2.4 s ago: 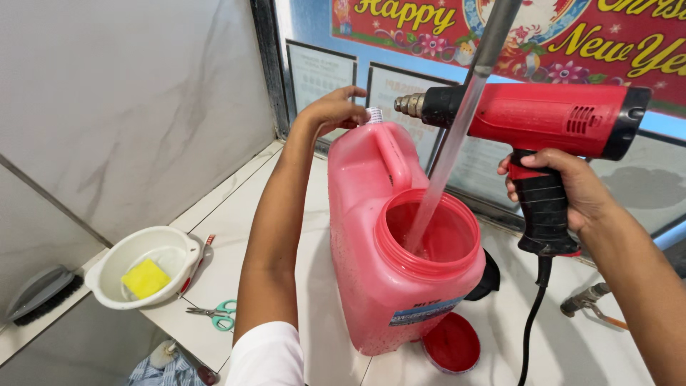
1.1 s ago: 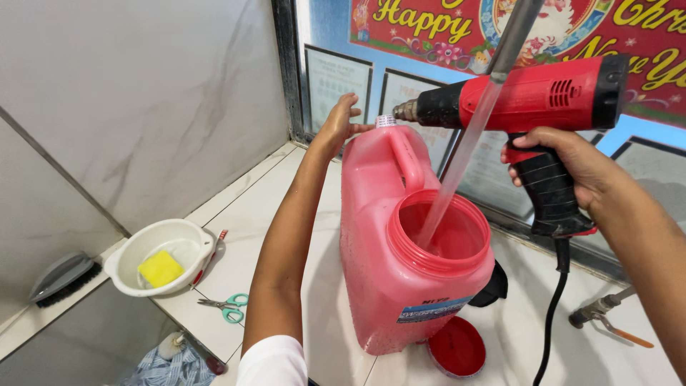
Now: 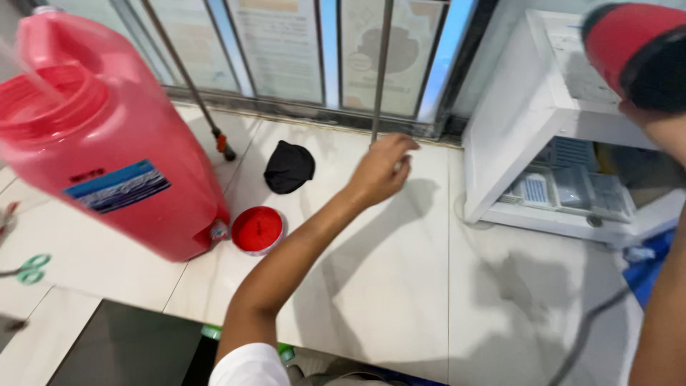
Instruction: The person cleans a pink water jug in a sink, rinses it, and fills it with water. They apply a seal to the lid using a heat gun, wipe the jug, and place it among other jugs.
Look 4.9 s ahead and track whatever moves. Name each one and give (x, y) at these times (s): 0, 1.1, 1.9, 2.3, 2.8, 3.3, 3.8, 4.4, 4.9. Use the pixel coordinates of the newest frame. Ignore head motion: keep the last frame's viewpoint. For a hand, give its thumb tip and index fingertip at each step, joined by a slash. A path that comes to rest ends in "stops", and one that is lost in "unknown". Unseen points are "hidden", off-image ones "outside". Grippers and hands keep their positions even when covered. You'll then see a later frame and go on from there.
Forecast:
red jug lid with seal band: (257, 229) (286, 233) (323, 230) stops
blue and black cloth: (288, 167) (272, 161) (242, 273) (168, 239) (154, 219) (121, 259) outside outside outside
teal-handled scissors: (24, 270) (24, 270) (24, 270) (24, 270) outside stops
left hand: (407, 159)/(416, 148) (309, 275)/(309, 257) (221, 313)/(213, 292) (131, 287)/(130, 267) (104, 253)/(92, 234) outside outside outside outside
right hand: (591, 127)/(599, 107) (260, 175)/(265, 156) (248, 313)/(247, 282) (172, 269)/(179, 241) (168, 239)/(185, 213) (161, 296)/(147, 262) outside outside outside

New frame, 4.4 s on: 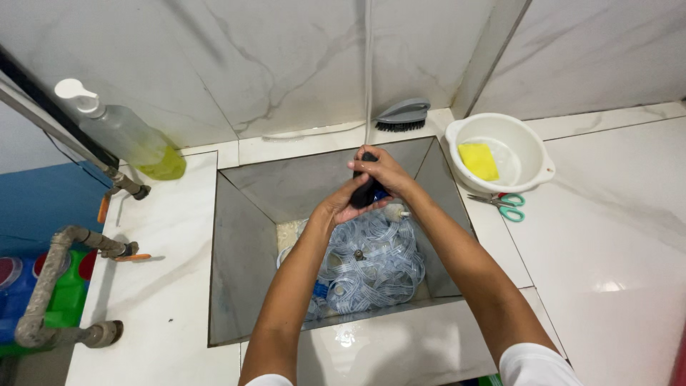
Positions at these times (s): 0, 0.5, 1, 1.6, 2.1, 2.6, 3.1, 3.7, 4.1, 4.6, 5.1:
blue and black cloth: (367, 188) (381, 191) (397, 205) (468, 239) (522, 268) (599, 380) outside outside outside outside outside
left hand: (367, 174)/(384, 180) (396, 210)/(389, 213) (377, 196)/(381, 187) (467, 217)/(453, 204) (545, 208)/(538, 240) (616, 328)/(616, 331) (604, 299)/(615, 295) outside (650, 353)/(631, 264) (638, 355)/(616, 263) outside/(683, 273)
right hand: (351, 164)/(359, 164) (366, 154)/(366, 159) (424, 186)/(422, 172) (511, 228)/(520, 226) (522, 313)/(528, 292) outside (648, 332)/outside outside outside outside outside

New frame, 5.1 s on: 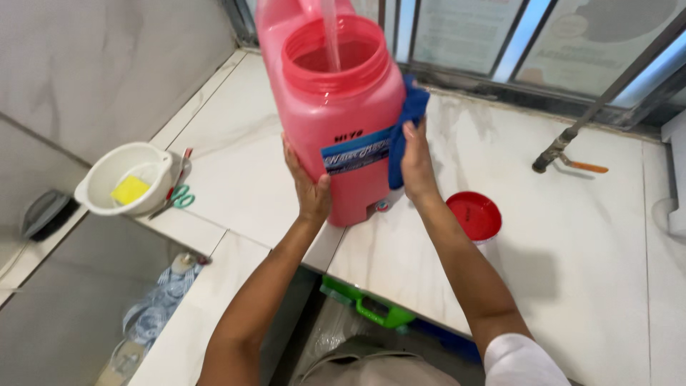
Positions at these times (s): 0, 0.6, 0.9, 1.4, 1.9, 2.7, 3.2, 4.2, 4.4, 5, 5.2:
blue and black cloth: (407, 123) (356, 189) (317, 175) (316, 189) (302, 31) (308, 110) (313, 9) (349, 240) (385, 251) (552, 304) (548, 300)
left hand: (327, 176)/(287, 143) (337, 201)/(324, 181) (317, 146)/(300, 119) (310, 175)/(301, 156) (328, 41)/(349, 22) (323, 97)/(312, 73) (316, 14)/(336, 19) (324, 227)/(347, 222) (363, 235)/(391, 226) (500, 322)/(503, 279) (458, 247)/(435, 197)
right hand: (408, 129)/(410, 104) (341, 227)/(342, 194) (434, 150)/(447, 120) (417, 141)/(418, 118) (447, 145)/(443, 121) (459, 152)/(450, 131) (479, 171)/(456, 173) (382, 245)/(393, 208) (425, 260)/(412, 241) (603, 262)/(609, 248) (526, 265)/(546, 256)

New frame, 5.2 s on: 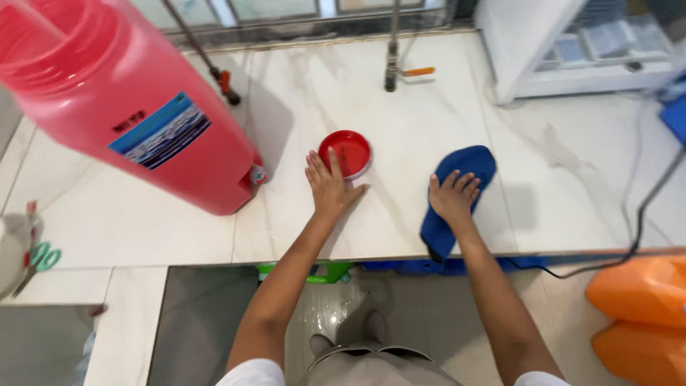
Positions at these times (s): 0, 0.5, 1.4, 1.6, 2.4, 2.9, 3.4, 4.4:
red jug lid with seal band: (346, 154) (345, 140) (182, 256) (160, 247) (119, 302) (109, 243) (90, 189) (80, 213)
blue and black cloth: (457, 199) (408, 129) (305, 125) (324, 145) (198, 234) (376, 218) (431, 161) (349, 81)
left hand: (369, 187)/(330, 150) (373, 166)/(332, 133) (208, 288)/(150, 281) (178, 283)/(130, 272) (147, 330)/(123, 292) (125, 257)/(121, 224) (110, 203)/(85, 177) (52, 242)/(76, 206)
right hand: (430, 178)/(444, 163) (388, 119)/(388, 106) (260, 146)/(249, 124) (286, 161)/(275, 153) (194, 252)/(183, 235) (369, 234)/(367, 207) (400, 141)/(417, 120) (330, 70)/(338, 52)

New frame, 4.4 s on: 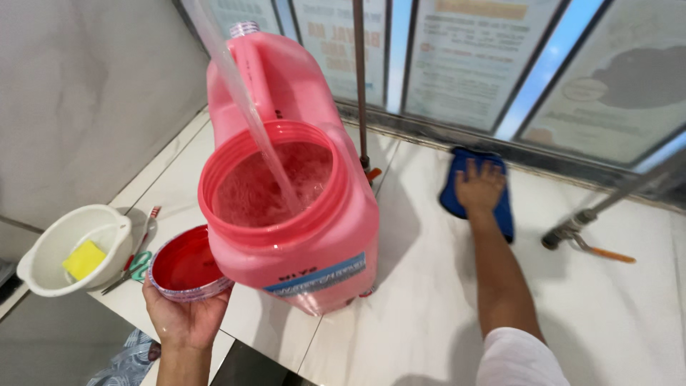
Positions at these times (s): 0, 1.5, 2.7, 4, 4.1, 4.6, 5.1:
red jug lid with seal band: (191, 263) (173, 97) (200, 98) (188, 110) stops
blue and black cloth: (477, 191) (400, 341) stops
left hand: (155, 266)/(188, 235) (131, 121)/(159, 81) (171, 121)/(195, 99) (162, 150)/(178, 104) (166, 148)/(181, 102) (177, 141)/(187, 100) (172, 144)/(183, 102)
right hand: (457, 169)/(473, 153) (353, 154)/(351, 132) (384, 181)/(379, 161) (361, 144)/(361, 118) (358, 142)/(357, 117) (361, 170)/(360, 147) (391, 186)/(389, 159)

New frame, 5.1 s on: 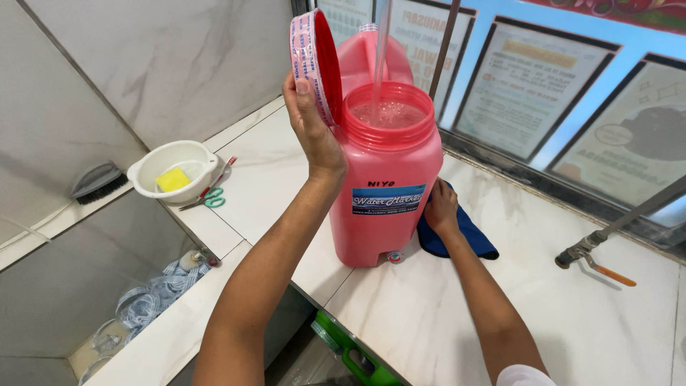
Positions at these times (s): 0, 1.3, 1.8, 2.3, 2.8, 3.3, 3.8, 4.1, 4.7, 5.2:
pink water jug: (386, 163) (386, 163) (386, 163) (386, 163) (386, 163) (386, 163) (386, 163) (386, 163) (368, 163) (360, 162)
red jug lid with seal band: (317, 69) (325, 70) (325, 69) (326, 71) (391, 106) (386, 108) (396, 109) (400, 111) (392, 115) (357, 95)
left hand: (302, 87)/(307, 66) (309, 87)/(313, 63) (310, 86)/(317, 59) (313, 87)/(315, 57) (420, 124)/(406, 91) (340, 80)/(323, 55) (361, 104)/(345, 87) (358, 93)/(376, 76) (378, 72)/(391, 52) (401, 113)/(390, 106)
right hand: (427, 190)/(431, 166) (401, 146)/(404, 128) (418, 188)/(429, 164) (426, 194)/(433, 177) (419, 89)/(393, 76) (420, 97)/(418, 84) (429, 79)/(410, 76) (441, 116)/(445, 96) (416, 239)/(410, 231) (397, 226)/(380, 218)

